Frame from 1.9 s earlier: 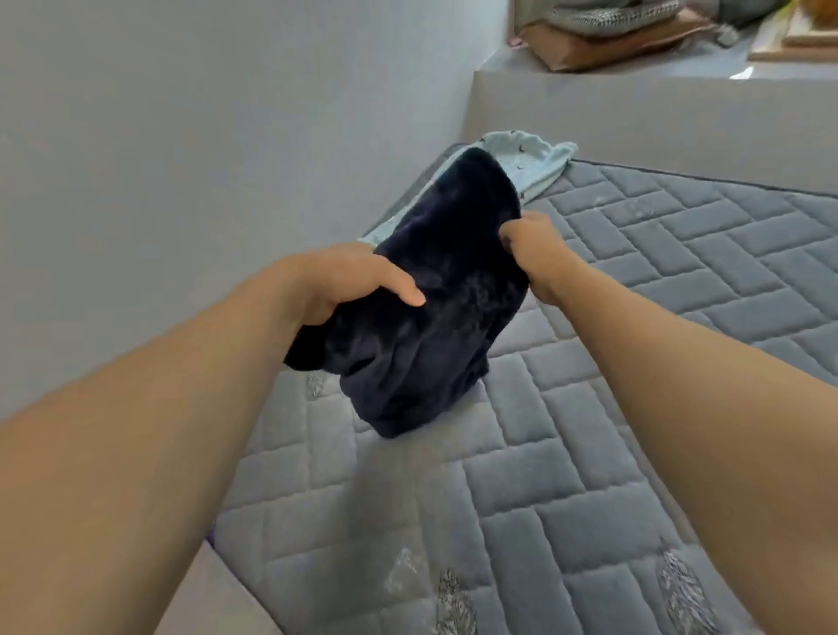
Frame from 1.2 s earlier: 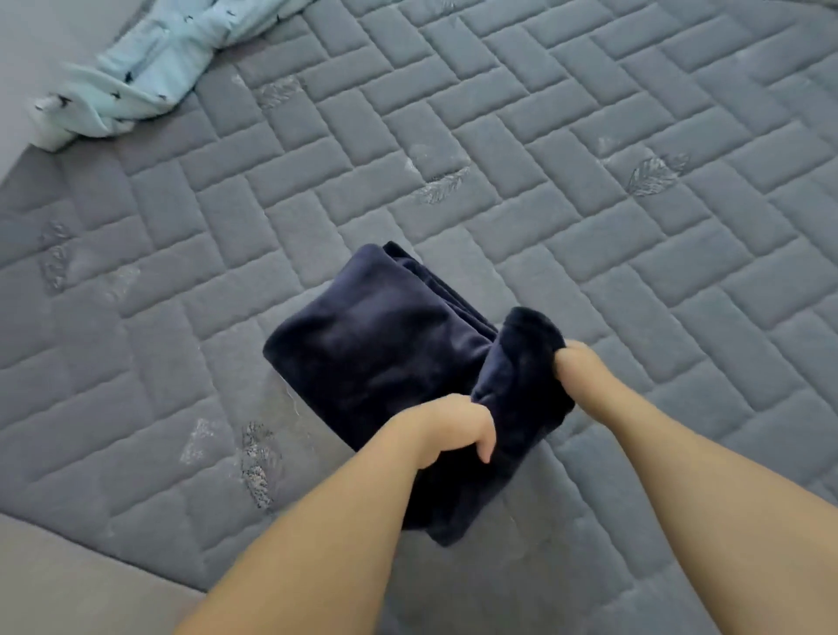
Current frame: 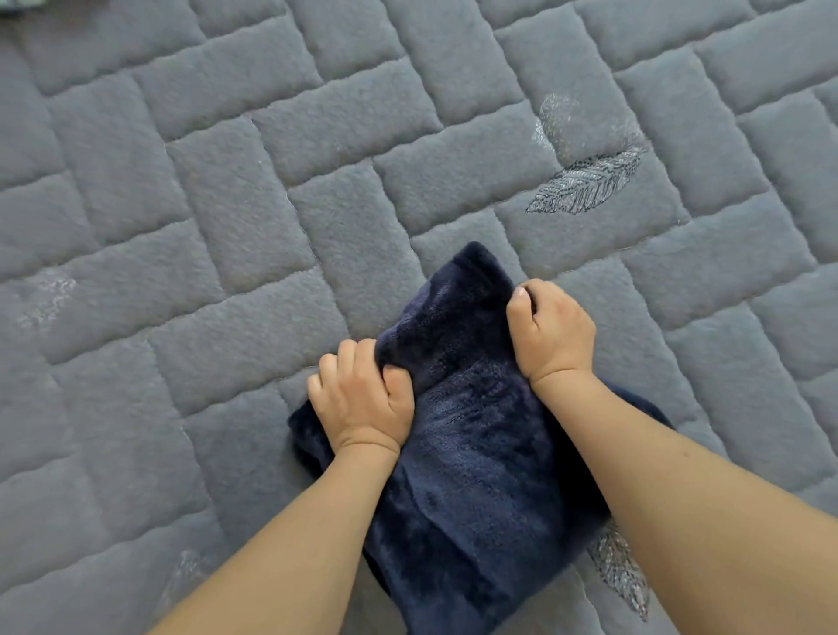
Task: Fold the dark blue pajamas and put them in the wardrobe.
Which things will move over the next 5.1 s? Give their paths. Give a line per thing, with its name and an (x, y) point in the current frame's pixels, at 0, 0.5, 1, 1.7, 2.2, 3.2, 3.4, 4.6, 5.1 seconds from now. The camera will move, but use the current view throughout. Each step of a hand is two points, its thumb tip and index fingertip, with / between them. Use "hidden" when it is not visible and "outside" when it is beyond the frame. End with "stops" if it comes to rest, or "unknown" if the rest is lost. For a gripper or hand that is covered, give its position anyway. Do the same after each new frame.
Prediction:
dark blue pajamas: (471, 439) (510, 479) outside hidden hidden hidden hidden hidden hidden
left hand: (390, 365)/(376, 373) (468, 442)/(447, 416) unknown
right hand: (521, 289)/(520, 314) (568, 434)/(567, 424) unknown

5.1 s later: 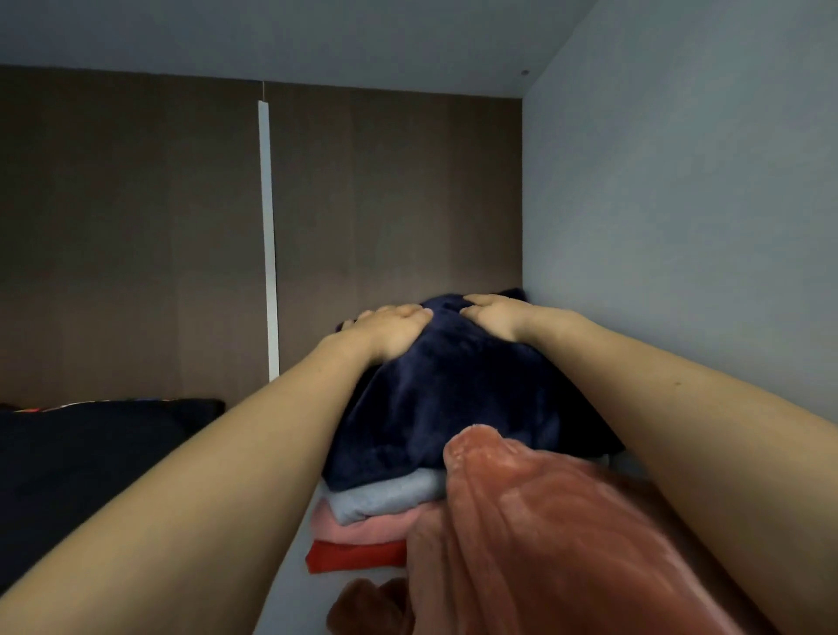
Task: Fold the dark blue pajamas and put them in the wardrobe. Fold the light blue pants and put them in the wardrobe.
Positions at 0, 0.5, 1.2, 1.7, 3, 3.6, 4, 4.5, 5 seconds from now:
dark blue pajamas: (458, 386) (468, 399) (479, 562) (479, 562) hidden hidden hidden hidden hidden
left hand: (425, 308)/(420, 307) (433, 355)/(427, 355) (419, 301)/(394, 258) (535, 379)/(484, 235) unknown
right hand: (461, 309)/(464, 297) (471, 352)/(457, 349) (494, 295)/(514, 242) outside unknown

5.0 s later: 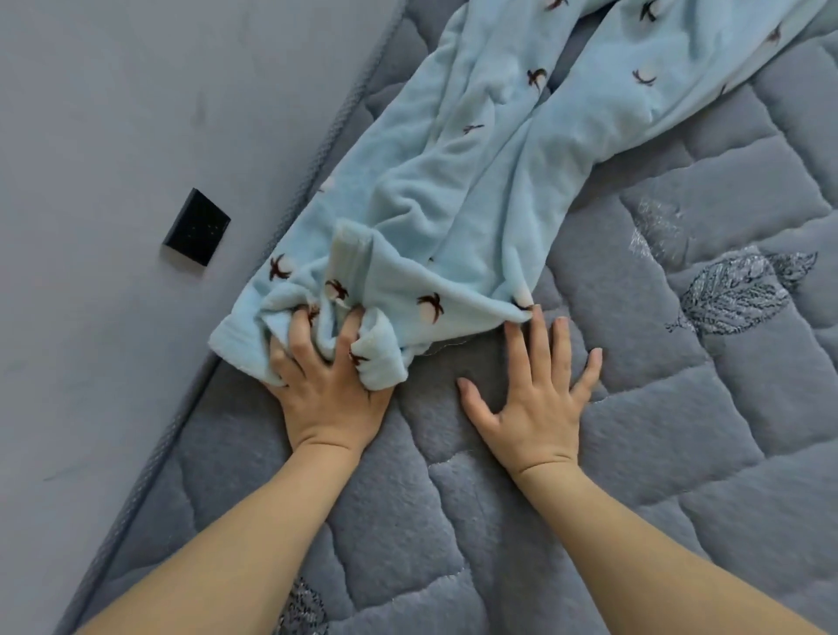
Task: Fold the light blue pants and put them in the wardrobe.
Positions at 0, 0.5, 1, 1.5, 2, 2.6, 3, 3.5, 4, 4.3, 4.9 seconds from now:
light blue patterned pants: (504, 144) (518, 227) outside outside outside outside outside (720, 630) outside outside outside
left hand: (391, 349)/(345, 310) (408, 400)/(379, 353) outside outside outside outside outside outside/(624, 554) outside/(687, 603) outside outside
right hand: (465, 376)/(515, 317) (498, 364)/(530, 312) outside outside outside outside outside outside outside outside outside

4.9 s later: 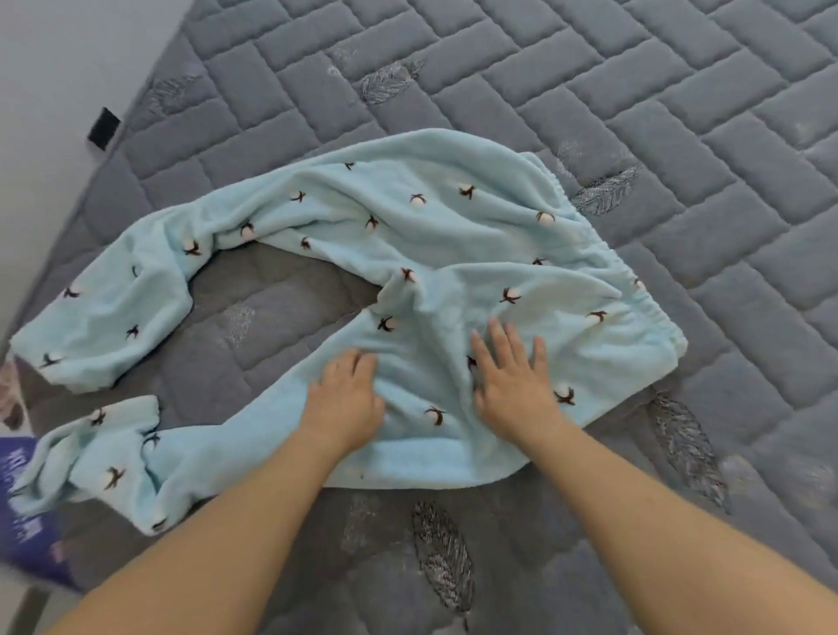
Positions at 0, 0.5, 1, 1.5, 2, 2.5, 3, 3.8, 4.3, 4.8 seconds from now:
light blue patterned pants: (399, 321) (362, 331) (291, 335) (268, 339) (315, 359) (268, 344) (322, 338) (352, 327) (341, 322) (223, 327)
left hand: (377, 391)/(372, 355) (89, 518)/(113, 457) outside (35, 544)/(42, 532) (118, 415)/(131, 404) (12, 312)/outside (151, 264)/(164, 249) (206, 249)/(206, 260) (150, 280)/(138, 267) outside
right hand: (478, 377)/(478, 327) (217, 467)/(231, 438) (175, 401)/(198, 339) (210, 384)/(208, 362) (289, 313)/(307, 321) (252, 277)/(246, 236) (319, 250)/(342, 228) (355, 229)/(353, 216) (291, 221)/(273, 167) (179, 250)/(196, 249)

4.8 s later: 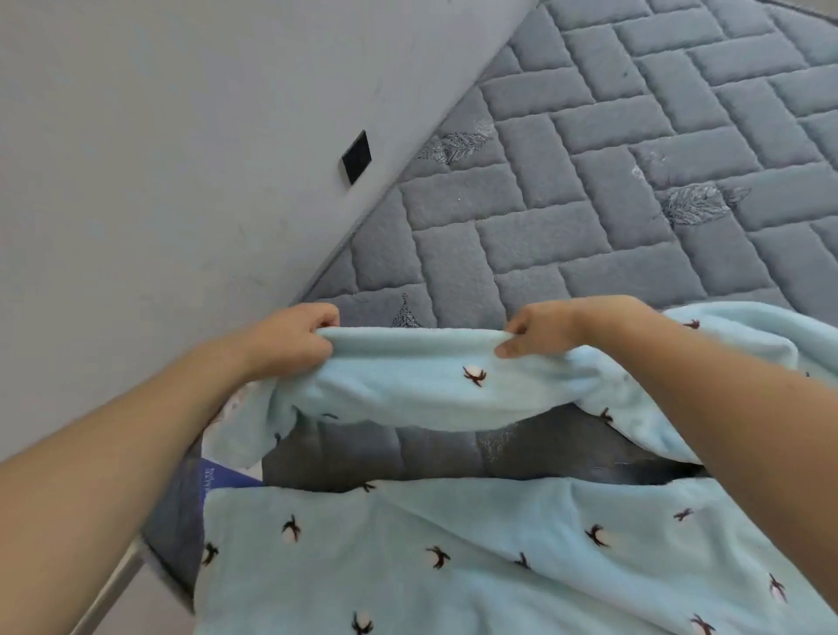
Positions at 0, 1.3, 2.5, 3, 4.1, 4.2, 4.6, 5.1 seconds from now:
light blue patterned pants: (576, 491) (635, 453) (682, 457) (626, 541) (638, 567) (627, 565) (613, 588) (569, 605)
left hand: (318, 351)/(324, 347) (685, 326)/(671, 316) (713, 319)/(696, 285) outside/(815, 627) (517, 628)/(542, 621) outside outside/(411, 633) outside
right hand: (495, 352)/(508, 353) (833, 371)/(830, 384) outside outside (721, 622)/(708, 627) outside/(647, 631) outside outside/(406, 628)

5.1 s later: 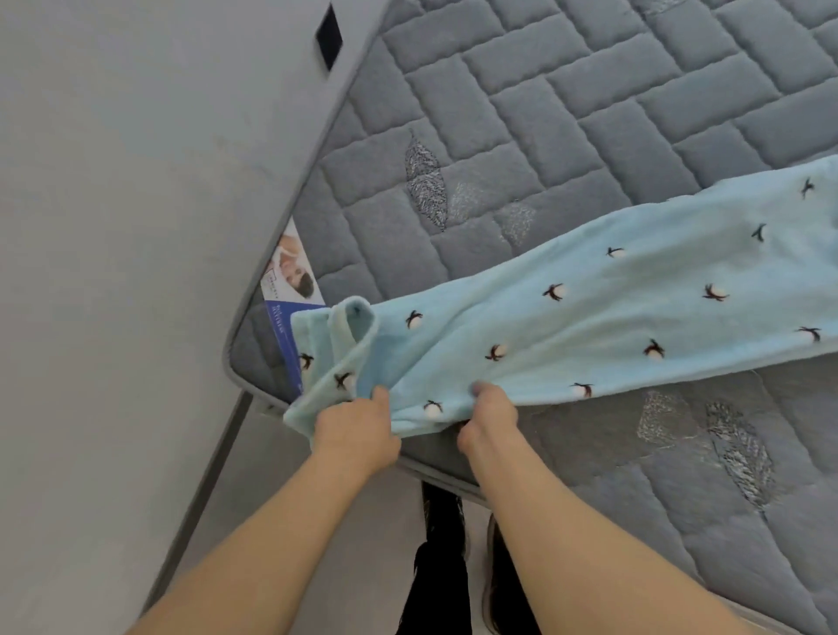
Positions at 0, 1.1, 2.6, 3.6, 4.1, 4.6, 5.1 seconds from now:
light blue patterned pants: (602, 308) (560, 314) (717, 287) (705, 277) (719, 282) (725, 296) (729, 285)
left hand: (387, 427)/(375, 402) (259, 237)/(259, 249) (641, 228)/(638, 200) (627, 206)/(616, 222) (711, 159)/(684, 173) (800, 181)/(761, 183) (789, 183)/(735, 170)
right hand: (464, 383)/(473, 384) (289, 382)/(284, 379) (697, 334)/(682, 366) (767, 308)/(735, 335) outside (779, 286)/(778, 301) (781, 310)/(767, 350)

